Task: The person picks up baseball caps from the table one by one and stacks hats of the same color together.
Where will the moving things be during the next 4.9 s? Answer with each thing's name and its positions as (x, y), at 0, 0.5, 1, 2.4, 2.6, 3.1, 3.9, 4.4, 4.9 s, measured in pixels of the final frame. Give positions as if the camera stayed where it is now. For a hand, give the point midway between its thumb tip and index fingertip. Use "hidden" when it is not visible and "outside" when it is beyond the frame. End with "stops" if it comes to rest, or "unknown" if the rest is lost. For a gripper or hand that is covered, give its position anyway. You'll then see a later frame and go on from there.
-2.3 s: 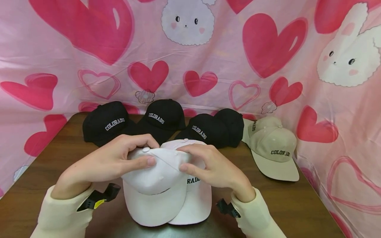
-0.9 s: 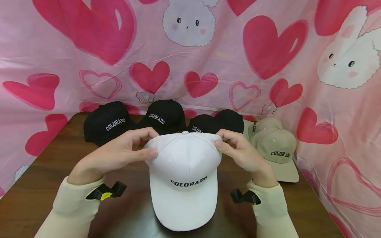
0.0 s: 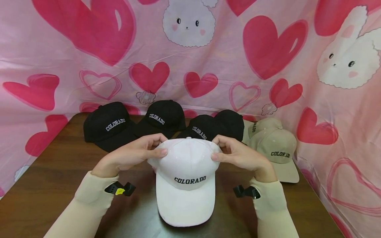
right hand: (212, 156) (209, 157) (207, 159) (207, 160) (206, 160) (205, 159) (203, 157) (202, 154) (202, 153)

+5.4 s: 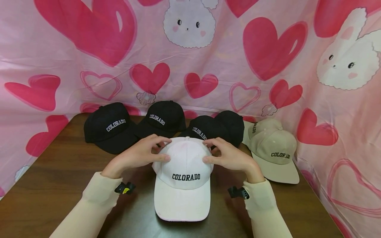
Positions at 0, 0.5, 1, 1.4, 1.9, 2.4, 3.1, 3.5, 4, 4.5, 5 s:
black COLORADO baseball cap: (203, 130) (203, 130) (203, 130) (203, 130) (204, 132) (206, 135) (219, 130) (227, 120) (215, 129) (192, 159) (182, 176)
left hand: (169, 152) (169, 148) (173, 144) (173, 143) (174, 141) (176, 140) (175, 140) (172, 136) (163, 127) (164, 128) (168, 138)
right hand: (203, 153) (209, 145) (219, 132) (220, 131) (224, 133) (221, 138) (232, 127) (245, 118) (244, 119) (221, 138) (207, 152)

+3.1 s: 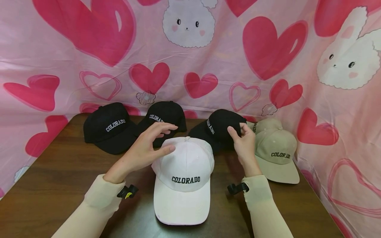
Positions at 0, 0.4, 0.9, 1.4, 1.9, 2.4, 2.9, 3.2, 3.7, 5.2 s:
black COLORADO baseball cap: (219, 130) (227, 120) (215, 129) (191, 160) (181, 178) (183, 186) (174, 186) (168, 186) (151, 183) (105, 179)
left hand: (175, 140) (171, 136) (163, 127) (164, 128) (168, 138) (166, 152) (157, 152) (151, 149) (131, 147) (94, 147)
right hand: (232, 127) (245, 118) (244, 119) (220, 138) (207, 153) (204, 156) (200, 157) (194, 153) (175, 154) (130, 153)

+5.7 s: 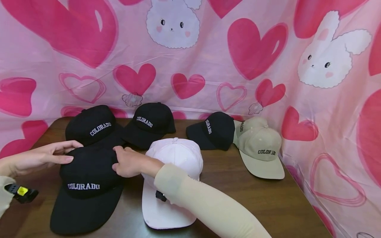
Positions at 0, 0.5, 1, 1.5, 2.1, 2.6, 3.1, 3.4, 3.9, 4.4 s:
black COLORADO baseball cap: (88, 188) (82, 189) (82, 189) (69, 180) stops
left hand: (74, 155) (71, 157) (68, 156) (64, 143) (101, 129) (136, 126) (158, 130) (164, 134) (169, 139) (169, 140)
right hand: (110, 159) (106, 165) (106, 166) (120, 153) (171, 130) (210, 121) (229, 117) (235, 118) (234, 125) (226, 128)

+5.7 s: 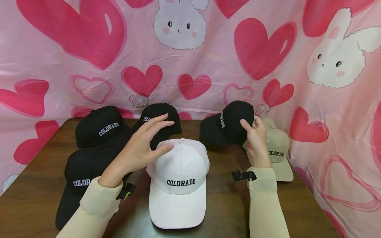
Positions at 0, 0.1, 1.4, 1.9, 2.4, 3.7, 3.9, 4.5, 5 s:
black COLORADO baseball cap: (228, 124) (229, 122) (199, 130) (178, 152) (170, 170) (166, 185) (165, 185) (158, 179) (149, 177)
left hand: (171, 137) (171, 136) (151, 122) (154, 123) (159, 132) (155, 155) (154, 154) (142, 147) (132, 143)
right hand: (244, 117) (246, 116) (227, 113) (202, 127) (188, 142) (185, 153) (185, 153) (182, 150) (174, 148)

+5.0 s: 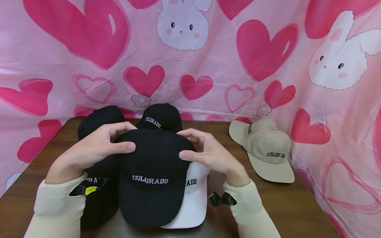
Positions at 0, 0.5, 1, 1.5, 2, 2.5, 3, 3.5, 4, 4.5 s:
black COLORADO baseball cap: (152, 177) (131, 188) (97, 184) (87, 183) (89, 186) stops
left hand: (135, 143) (112, 152) (81, 143) (72, 145) (73, 152) (75, 153) (76, 152) (75, 151) (73, 152) (71, 149)
right hand: (176, 148) (154, 158) (122, 151) (109, 151) (109, 156) (111, 158) (113, 160) (111, 165) (116, 159) (167, 135)

